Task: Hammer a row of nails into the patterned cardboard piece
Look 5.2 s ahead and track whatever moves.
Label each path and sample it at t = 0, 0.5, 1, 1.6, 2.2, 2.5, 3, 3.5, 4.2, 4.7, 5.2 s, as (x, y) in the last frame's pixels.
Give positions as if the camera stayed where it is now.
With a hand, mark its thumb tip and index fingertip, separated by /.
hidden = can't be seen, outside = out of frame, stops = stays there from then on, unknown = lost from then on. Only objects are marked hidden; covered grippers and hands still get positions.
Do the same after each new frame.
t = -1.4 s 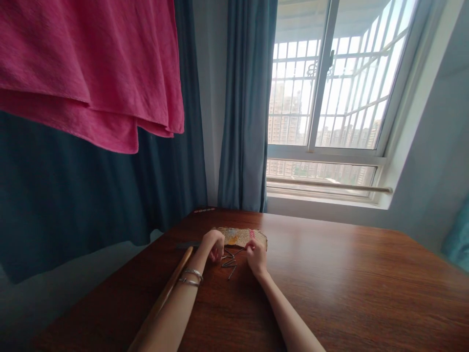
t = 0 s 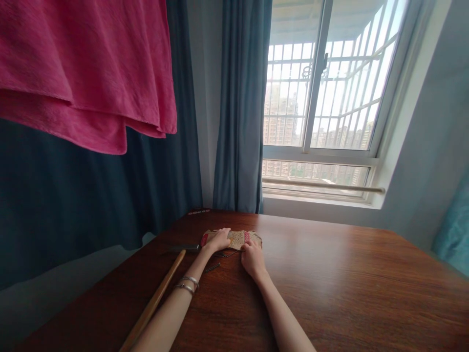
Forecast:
patterned cardboard piece: (235, 240) (235, 241) (235, 239) (236, 239) (249, 230) (270, 256) (293, 275) (294, 274) (299, 280) stops
left hand: (227, 240)/(231, 230) (232, 233)/(231, 233) (237, 228)/(231, 233) (239, 230)/(231, 232) (253, 217)/(246, 224) (273, 241)/(265, 248) (295, 262)/(288, 266) (295, 263)/(291, 264) (301, 265)/(300, 268) (293, 261)/(296, 259) (291, 284)/(291, 274)
right hand: (246, 251)/(241, 252) (246, 250)/(242, 251) (246, 249)/(243, 250) (246, 250)/(243, 249) (268, 239)/(267, 239) (283, 250)/(279, 251) (320, 272)/(317, 273) (321, 274)/(321, 269) (312, 285)/(309, 271) stops

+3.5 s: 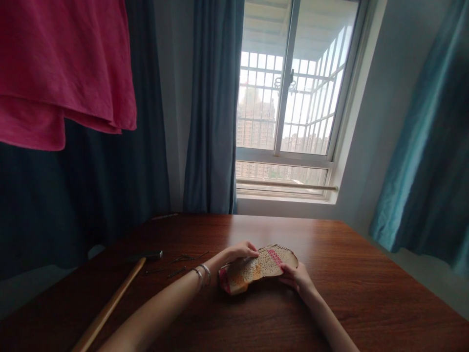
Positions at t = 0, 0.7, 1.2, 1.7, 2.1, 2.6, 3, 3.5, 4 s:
metal nail: hidden hidden hidden hidden hidden hidden hidden (167, 264) (209, 248)
left hand: (259, 257)/(257, 258) (265, 258)/(265, 261) (258, 255)/(261, 253) (254, 276)/(255, 267) (253, 276)/(256, 267) (226, 264)/(229, 264) (163, 265)/(165, 263) (156, 269)/(162, 272) (203, 254)/(206, 256)
right hand: (280, 263)/(282, 259) (272, 274)/(271, 262) (273, 275)/(274, 263) (273, 275)/(274, 263) (274, 274)/(275, 259) (295, 265)/(290, 258) (289, 269)/(283, 269) (288, 272)/(282, 274) (281, 270)/(276, 268)

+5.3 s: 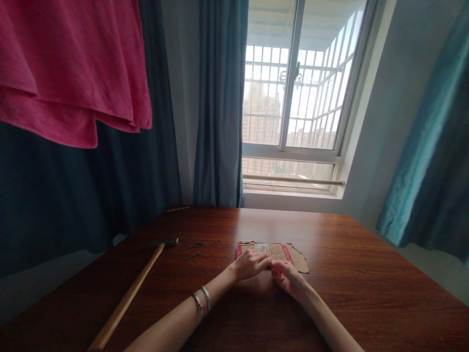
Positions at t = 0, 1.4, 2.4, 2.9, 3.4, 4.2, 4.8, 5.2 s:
wooden-handled hammer: (138, 281) (138, 281) (138, 281) (138, 281) (145, 269) (165, 261) (225, 257) (284, 253)
metal nail: (270, 260) (257, 243) (257, 247) stops
left hand: (267, 266)/(269, 265) (256, 243)/(256, 244) (257, 247)/(258, 248) stops
right hand: (272, 263)/(273, 267) (283, 247)/(279, 245) (284, 252)/(279, 249) (181, 277)/(178, 261) (92, 322)/(112, 304) (153, 288)/(173, 257) unknown

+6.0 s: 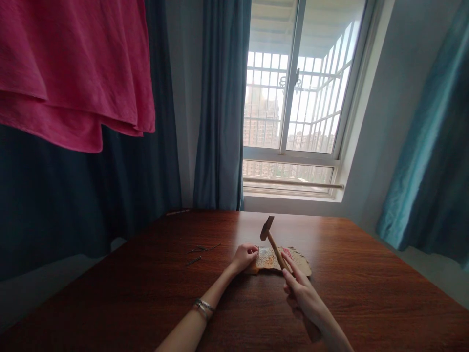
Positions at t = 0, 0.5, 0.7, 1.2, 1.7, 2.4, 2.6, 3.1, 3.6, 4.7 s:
right hand: (283, 267)/(284, 256) (281, 275)/(280, 260) (281, 277)/(280, 262) (279, 277)/(277, 260) (278, 277)/(276, 260) (275, 279)/(272, 260) (278, 279)/(273, 260) (282, 277)/(284, 261) (281, 279)/(282, 263) (278, 279)/(277, 264)

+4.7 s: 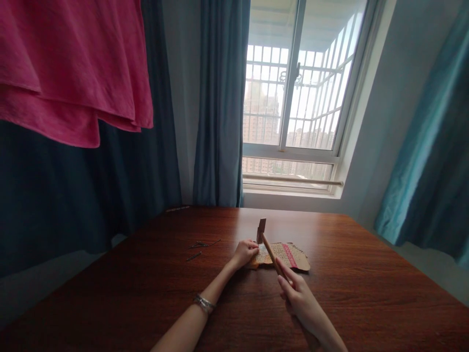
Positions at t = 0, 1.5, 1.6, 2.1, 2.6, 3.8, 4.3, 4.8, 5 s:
wooden-handled hammer: (279, 270) (278, 273) (278, 271) (278, 271) (277, 271) (300, 260) (318, 254) (320, 258) (319, 259)
left hand: (259, 250)/(259, 254) (259, 250)/(259, 254) (259, 250)/(259, 254) (259, 250)/(258, 255) (259, 250)/(260, 254) (258, 250)/(258, 248) (258, 273)/(259, 244) (259, 269)/(258, 242) (258, 267)/(258, 241)
right hand: (277, 273)/(275, 259) (275, 277)/(276, 262) (275, 277)/(275, 261) (275, 277)/(276, 260) (273, 278)/(272, 260) (292, 260)/(292, 259) (309, 252)/(314, 259) (314, 259)/(315, 262) (316, 260)/(317, 266)

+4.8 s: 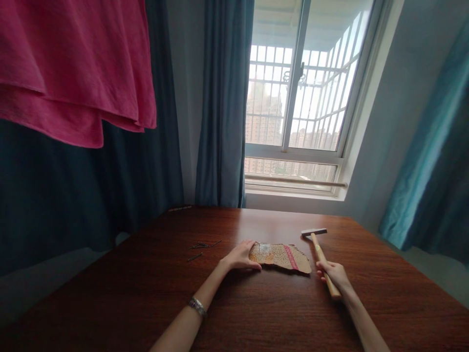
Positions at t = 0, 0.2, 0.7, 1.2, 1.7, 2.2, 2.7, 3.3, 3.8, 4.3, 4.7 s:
metal nail: (218, 242) (218, 242) (218, 242) (219, 242) (221, 242) (223, 243) (236, 231) (260, 241) (261, 244) (262, 242) (266, 238)
left hand: (260, 271)/(259, 244) (260, 270)/(259, 243) (260, 270)/(259, 243) (226, 234)/(228, 232) (214, 240)/(217, 240) (220, 242)/(221, 242) (236, 230)/(235, 229) (259, 241)/(258, 242) (261, 243)/(260, 244) (263, 239)/(262, 241) (266, 237)/(265, 238)
right hand: (316, 263)/(318, 267) (319, 264)/(320, 271) (319, 267)/(321, 271) (320, 261)/(321, 268) (321, 262)/(321, 269) (321, 262)/(320, 268) (320, 261)/(320, 268) (280, 248)/(276, 248) (263, 243)/(260, 244) (263, 241)/(261, 241) (267, 239)/(267, 236)

